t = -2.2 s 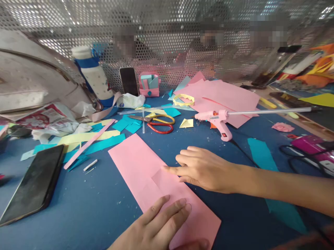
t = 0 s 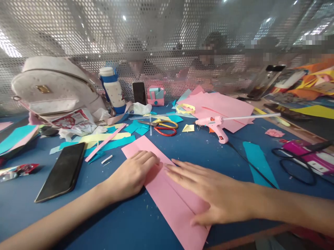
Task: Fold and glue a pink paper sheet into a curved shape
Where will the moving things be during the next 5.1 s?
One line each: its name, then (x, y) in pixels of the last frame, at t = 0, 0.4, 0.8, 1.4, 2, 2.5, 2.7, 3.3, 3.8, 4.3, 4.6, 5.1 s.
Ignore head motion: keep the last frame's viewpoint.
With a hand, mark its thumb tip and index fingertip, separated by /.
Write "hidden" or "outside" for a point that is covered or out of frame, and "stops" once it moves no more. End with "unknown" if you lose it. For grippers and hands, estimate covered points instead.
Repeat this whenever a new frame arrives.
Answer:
creased pink paper sheet: (164, 186) (162, 191) (164, 192) (146, 186) (153, 181) (166, 181) (165, 181) (159, 164) (154, 159) (155, 161) (154, 156) (158, 155)
left hand: (148, 168)/(160, 166) (145, 167)/(156, 169) (142, 177)/(152, 180) (121, 178)/(132, 185) (140, 172)/(133, 176) (130, 176)/(140, 175) (133, 186)/(144, 177) (126, 166)/(128, 141) (154, 219)/(168, 176) (140, 187)/(152, 176) (140, 179)/(150, 175) (144, 174)/(149, 173)
right hand: (192, 221)/(167, 171) (192, 204)/(163, 179) (180, 208)/(163, 175) (168, 196)/(160, 195) (166, 189)/(169, 193) unknown

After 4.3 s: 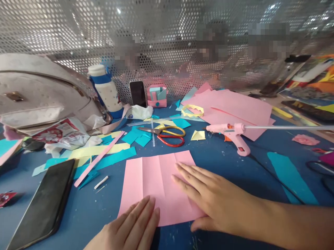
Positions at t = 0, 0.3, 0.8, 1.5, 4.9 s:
creased pink paper sheet: (162, 187) (161, 183) (165, 183) (164, 180) (163, 180)
left hand: (143, 235)/(158, 212) (142, 229)/(156, 214) (147, 219)/(155, 213) (141, 201)/(145, 210) unknown
right hand: (188, 232)/(174, 181) (194, 212)/(191, 214) (195, 206)/(201, 211) (189, 194)/(201, 192) (184, 200)/(190, 194)

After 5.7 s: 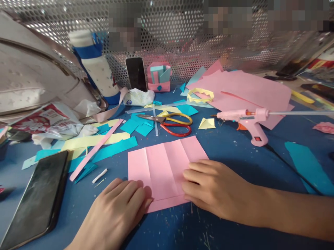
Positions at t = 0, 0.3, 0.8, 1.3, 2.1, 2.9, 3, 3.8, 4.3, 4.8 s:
left hand: (149, 195)/(146, 201) (149, 196)/(147, 199) (149, 198)/(145, 203) (147, 192)/(143, 200) (148, 196)/(150, 200) (147, 205)/(159, 197) unknown
right hand: (186, 193)/(194, 197) (186, 192)/(195, 196) (188, 189)/(199, 190) (188, 187)/(198, 190) (194, 183)/(205, 186) (196, 182)/(204, 187) (196, 182)/(204, 187) (190, 193)/(198, 194) (174, 190)/(183, 194) (173, 186)/(181, 189)

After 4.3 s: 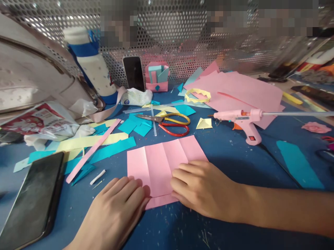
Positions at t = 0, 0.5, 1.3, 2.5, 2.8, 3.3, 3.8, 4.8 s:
creased pink paper sheet: (166, 172) (165, 172) (165, 172) (166, 172) (168, 173) (169, 171) (170, 169) (175, 170)
left hand: (147, 196)/(148, 197) (145, 194)/(147, 199) (140, 191)/(143, 195) outside/(160, 222) (145, 237)/(165, 209) (161, 232)/(185, 199) (185, 220)/(204, 189) (189, 204)/(217, 189)
right hand: (174, 189)/(182, 193) (172, 186)/(180, 188) (172, 185)/(181, 189) (171, 187)/(180, 188) (184, 187)/(192, 189) (187, 186)/(195, 187) (211, 177)/(221, 185) (218, 176)/(219, 182)

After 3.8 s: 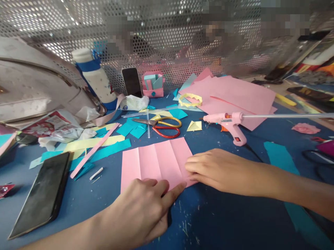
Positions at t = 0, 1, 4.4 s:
creased pink paper sheet: (158, 167) (161, 167) (169, 186)
left hand: (166, 210)/(186, 184) (171, 196)/(196, 183) (137, 165)/(136, 169)
right hand: (192, 173)/(201, 181) (199, 172)/(199, 178) outside/(175, 238)

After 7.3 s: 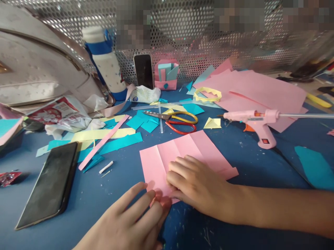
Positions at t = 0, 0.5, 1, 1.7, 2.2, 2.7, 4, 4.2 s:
creased pink paper sheet: (182, 167) (182, 169) (180, 171) (184, 170) (186, 169) (185, 168) (208, 210) (207, 209)
left hand: (168, 232)/(171, 204) (152, 229)/(159, 213) (153, 249)/(158, 221) (150, 234)/(163, 223) (167, 206)/(170, 203) (171, 209)/(174, 196) outside/(205, 238) outside/(200, 236)
right hand: (168, 188)/(174, 188) (167, 187)/(175, 187) (190, 223)/(175, 205) (259, 194)/(238, 176) (221, 195)/(211, 180) (195, 189)/(200, 188) (238, 243)/(228, 237) (252, 238)/(238, 235)

